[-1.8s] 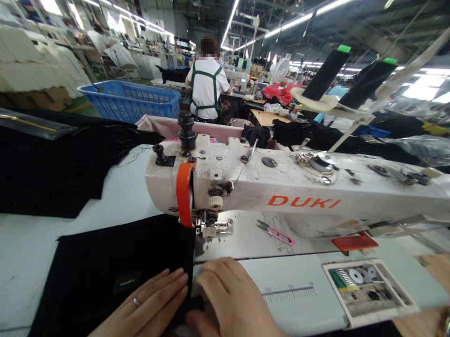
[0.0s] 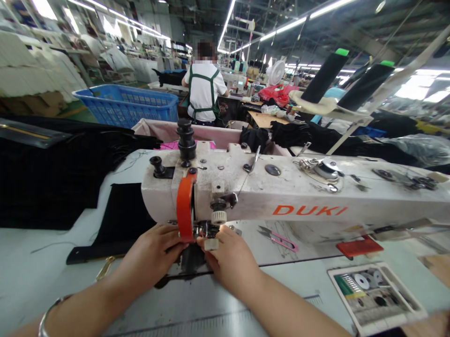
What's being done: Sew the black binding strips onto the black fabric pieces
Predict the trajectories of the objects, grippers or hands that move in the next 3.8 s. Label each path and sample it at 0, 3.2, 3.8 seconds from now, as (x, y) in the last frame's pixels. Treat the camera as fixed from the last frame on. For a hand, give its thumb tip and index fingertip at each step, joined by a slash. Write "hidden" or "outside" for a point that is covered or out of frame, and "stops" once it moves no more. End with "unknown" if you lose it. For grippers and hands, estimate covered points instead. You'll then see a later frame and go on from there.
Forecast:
black fabric pouch with zipper binding: (42, 173) outside (39, 289)
left hand: (187, 239)/(195, 238) outside (122, 276)/(131, 262)

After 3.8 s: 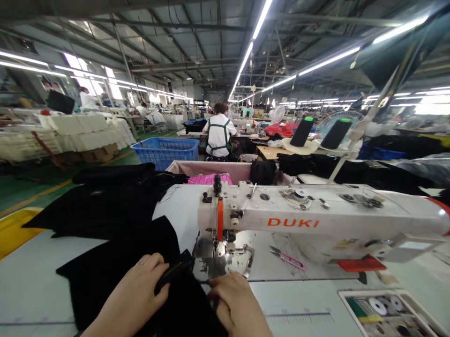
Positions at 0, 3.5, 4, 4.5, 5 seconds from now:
black fabric pouch with zipper binding: (127, 276) (161, 310) (163, 309) (174, 291) (165, 281)
right hand: (218, 298)/(208, 300) (165, 315)/(175, 325) (193, 317)/(185, 311) (218, 273)/(216, 273) (216, 274)/(213, 272)

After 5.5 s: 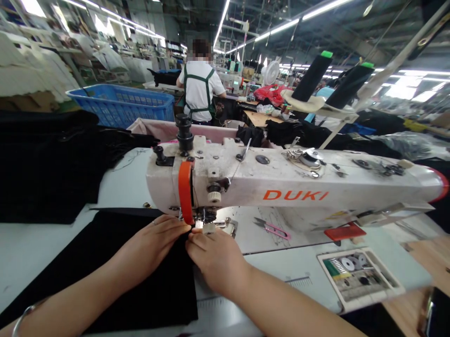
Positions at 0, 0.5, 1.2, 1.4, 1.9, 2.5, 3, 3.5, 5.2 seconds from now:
black fabric pouch with zipper binding: (116, 271) (118, 270) (115, 262) (115, 263) (113, 264) (114, 266) (121, 247) (123, 224) (124, 196)
left hand: (177, 237)/(190, 228) (178, 237)/(192, 227) (166, 317)/(187, 284) (156, 309)/(181, 281) (149, 306)/(174, 283) (178, 316)/(197, 288) (166, 290)/(197, 278) (177, 264)/(194, 261) (177, 222)/(191, 224)
right hand: (192, 252)/(188, 251) (194, 254)/(190, 257) (221, 243)/(212, 237) (208, 234)/(209, 236) (185, 313)/(195, 310) (183, 321)/(185, 324) (186, 297)/(185, 307) (192, 274)/(188, 276) (198, 245)/(195, 240)

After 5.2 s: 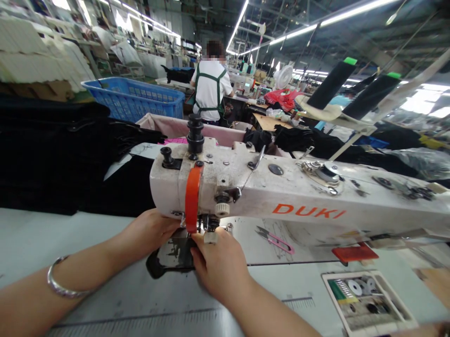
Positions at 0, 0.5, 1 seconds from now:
black fabric pouch with zipper binding: (127, 192) (128, 229) (131, 283)
right hand: (197, 249)/(193, 244) (212, 244)/(208, 240) (222, 251)/(210, 249)

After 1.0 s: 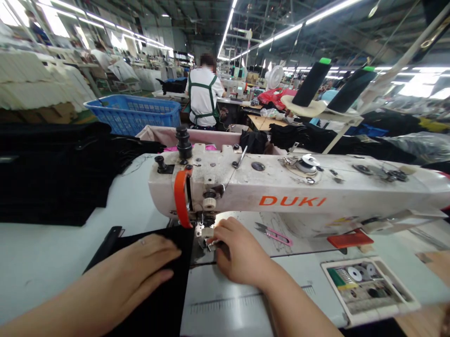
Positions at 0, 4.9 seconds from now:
black fabric pouch with zipper binding: (141, 281) (137, 270)
right hand: (223, 249)/(212, 247) (195, 336)/outside

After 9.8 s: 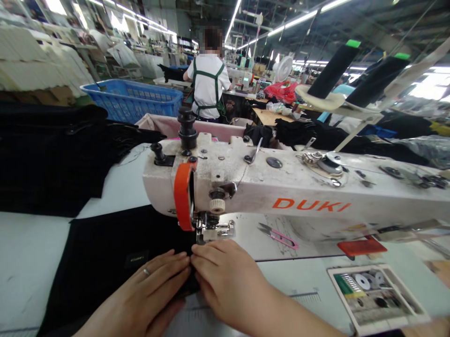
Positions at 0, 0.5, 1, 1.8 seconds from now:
black fabric pouch with zipper binding: (120, 262) (122, 236) (135, 203) (127, 216)
left hand: (181, 300)/(193, 269) (186, 251)/(196, 235) (177, 239)/(187, 232) (188, 230)/(193, 230)
right hand: (196, 272)/(190, 266) (203, 247)/(198, 242) (207, 234)/(215, 242) (205, 236)/(202, 243)

